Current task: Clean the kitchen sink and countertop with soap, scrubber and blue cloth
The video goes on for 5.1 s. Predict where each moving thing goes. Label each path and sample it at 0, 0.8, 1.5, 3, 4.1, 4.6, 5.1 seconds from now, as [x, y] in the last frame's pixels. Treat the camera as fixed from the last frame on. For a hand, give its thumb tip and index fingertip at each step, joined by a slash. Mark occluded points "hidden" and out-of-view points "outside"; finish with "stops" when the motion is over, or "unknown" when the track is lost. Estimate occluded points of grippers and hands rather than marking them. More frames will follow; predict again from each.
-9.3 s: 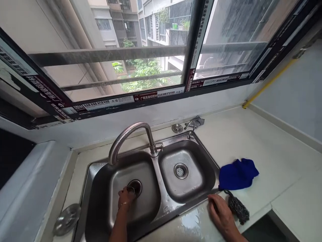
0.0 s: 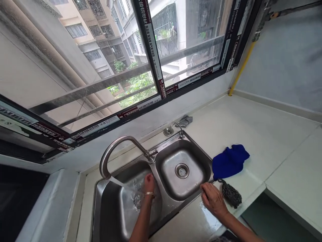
round metal drain cover: [139, 200] [139, 200] hidden hidden [141, 195] [143, 195] [132, 196]
steel wool scrubber: [231, 194] [231, 194] [231, 194] [144, 195] [140, 149] stops
left hand: [152, 172]/[152, 172] [154, 153]/[154, 152] [153, 174]/[152, 172] [141, 188]/[141, 194] [144, 195]/[142, 194] [145, 197]/[145, 195] [136, 200]/[134, 199]
right hand: [206, 192]/[201, 191] [206, 192]/[201, 191] [216, 188]/[210, 183] [214, 191]/[210, 192] [205, 200]/[203, 198] [209, 197]/[207, 195] [210, 197]/[208, 196]

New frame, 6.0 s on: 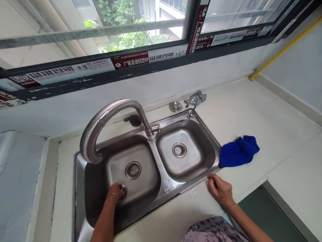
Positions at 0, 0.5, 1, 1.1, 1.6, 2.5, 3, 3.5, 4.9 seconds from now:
round metal drain cover: [122, 192] [120, 171] [141, 187] [142, 185] [138, 181] [129, 196] [144, 181] [125, 170] [133, 168]
left hand: [122, 192]/[122, 189] [124, 174]/[121, 174] [141, 189]/[140, 186] [141, 188]/[140, 184] [136, 184]/[135, 180] [129, 195]/[130, 189] [142, 184]/[144, 178] [128, 171]/[124, 170] [141, 167]/[141, 170]
right hand: [212, 179]/[208, 177] [212, 179]/[208, 177] [212, 179]/[208, 177] [212, 179]/[208, 177] [212, 179]/[208, 177] [212, 179]/[208, 177] [212, 179]/[208, 177] [212, 179]/[208, 177] [244, 156]/[247, 146]

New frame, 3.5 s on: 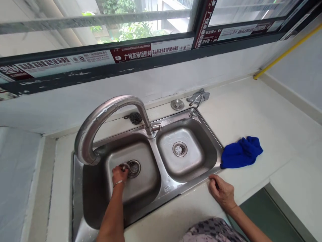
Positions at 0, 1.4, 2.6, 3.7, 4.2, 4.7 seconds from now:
round metal drain cover: [124, 168] [133, 167] [132, 171] stops
blue cloth: [241, 153] [240, 152] [223, 180] [205, 196] [156, 189] hidden
left hand: [127, 169]/[124, 168] [141, 166]/[140, 168] [224, 180]/[209, 166] [198, 191]/[189, 174] [152, 186]/[156, 179] unknown
right hand: [213, 180]/[209, 178] [248, 158]/[251, 147] [244, 178]/[238, 171] [208, 185]/[201, 187] [211, 189]/[203, 183] [220, 191]/[206, 176]

